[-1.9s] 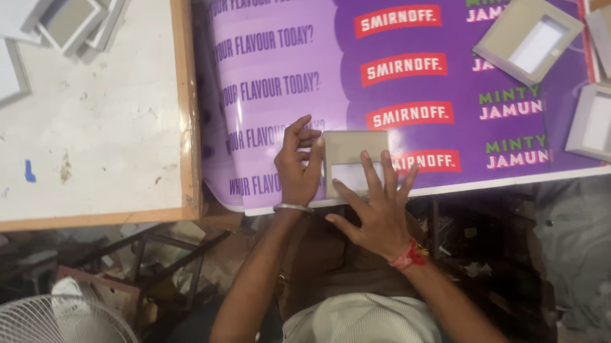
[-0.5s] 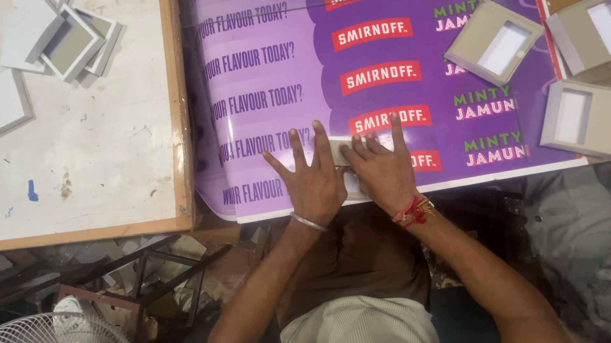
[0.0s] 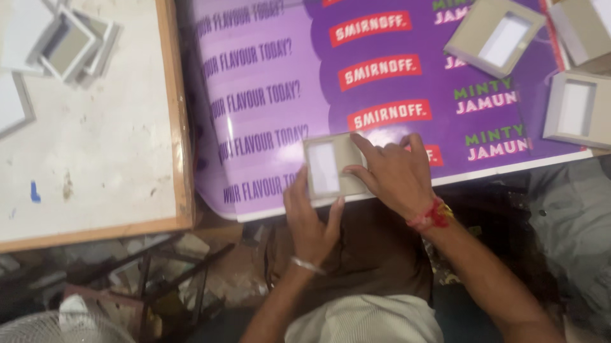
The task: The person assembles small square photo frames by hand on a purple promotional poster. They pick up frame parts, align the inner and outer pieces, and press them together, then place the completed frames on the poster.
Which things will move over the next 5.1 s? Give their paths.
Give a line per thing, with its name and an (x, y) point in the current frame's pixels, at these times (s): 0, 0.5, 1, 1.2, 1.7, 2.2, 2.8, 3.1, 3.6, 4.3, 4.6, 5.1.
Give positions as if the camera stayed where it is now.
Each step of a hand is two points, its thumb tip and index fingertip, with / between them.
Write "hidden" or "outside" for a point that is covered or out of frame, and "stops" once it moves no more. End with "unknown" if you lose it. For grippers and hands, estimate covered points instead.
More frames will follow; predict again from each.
small square grey-and-white cardboard frame: (337, 167) (335, 181) (331, 180) (331, 178) (339, 182) (341, 186) (339, 180) (339, 159) (339, 175) (339, 187) (344, 195) hidden
left hand: (338, 199)/(305, 172) (341, 180)/(322, 132) (334, 188)/(320, 148) (328, 194)/(307, 160) (323, 184)/(299, 140) (333, 184)/(322, 157) (336, 225)/(312, 206) (318, 172)/(301, 148) (313, 161)/(316, 125) (337, 203)/(291, 165) (345, 229)/(354, 156) (382, 203)/(378, 140)
right hand: (349, 169)/(357, 134) (355, 211)/(330, 152) (341, 189)/(330, 158) (330, 207)/(332, 154) (371, 217)/(325, 144) (368, 211)/(332, 159) (356, 215)/(330, 154) (349, 224)/(340, 186) (339, 163)/(330, 137) (348, 171)/(345, 168) (363, 181)/(367, 161) (466, 93)/(489, 69)

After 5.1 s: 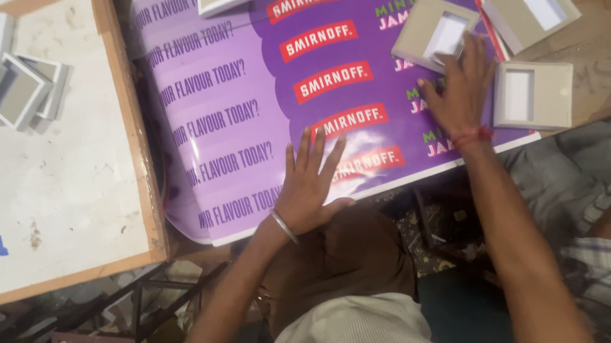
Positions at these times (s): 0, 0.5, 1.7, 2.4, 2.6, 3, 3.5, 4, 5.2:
small square grey-and-white cardboard frame: (436, 34) (309, 166) (305, 205) (305, 201) (303, 203) (284, 199) (281, 209) (267, 197) (289, 199)
left hand: (352, 204)/(338, 143) (322, 202)/(275, 153) (347, 205)/(301, 144) (347, 207)/(298, 164) (344, 207)/(301, 164) (329, 225)/(291, 201) (308, 180)/(266, 137) (325, 199)/(286, 167) (291, 185)/(279, 143)
right hand: (421, 84)/(438, 59) (327, 217)/(325, 185) (342, 215)/(303, 155) (338, 210)/(309, 162) (339, 210)/(312, 163) (332, 189)/(336, 142) (342, 221)/(300, 164) (330, 210)/(294, 165) (349, 218)/(291, 164)

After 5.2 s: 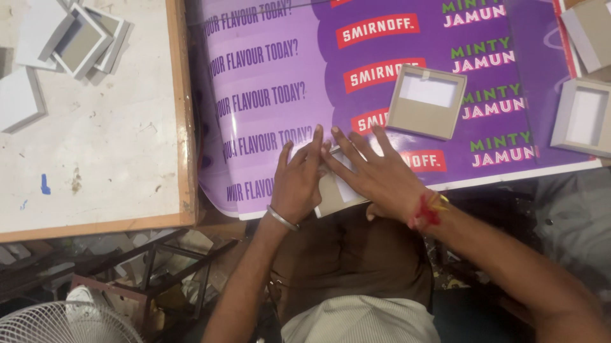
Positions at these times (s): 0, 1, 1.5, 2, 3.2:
small square grey-and-white cardboard frame: (341, 181) (334, 187) (328, 178) (336, 175) (345, 186)
left hand: (320, 173)/(317, 128) (291, 173)/(294, 150) (295, 206)/(278, 190) (313, 171)/(289, 138) (349, 205)/(301, 151)
right hand: (373, 215)/(325, 150) (357, 204)/(331, 159) (340, 218)/(336, 149) (333, 250)/(325, 210) (356, 212)/(351, 155)

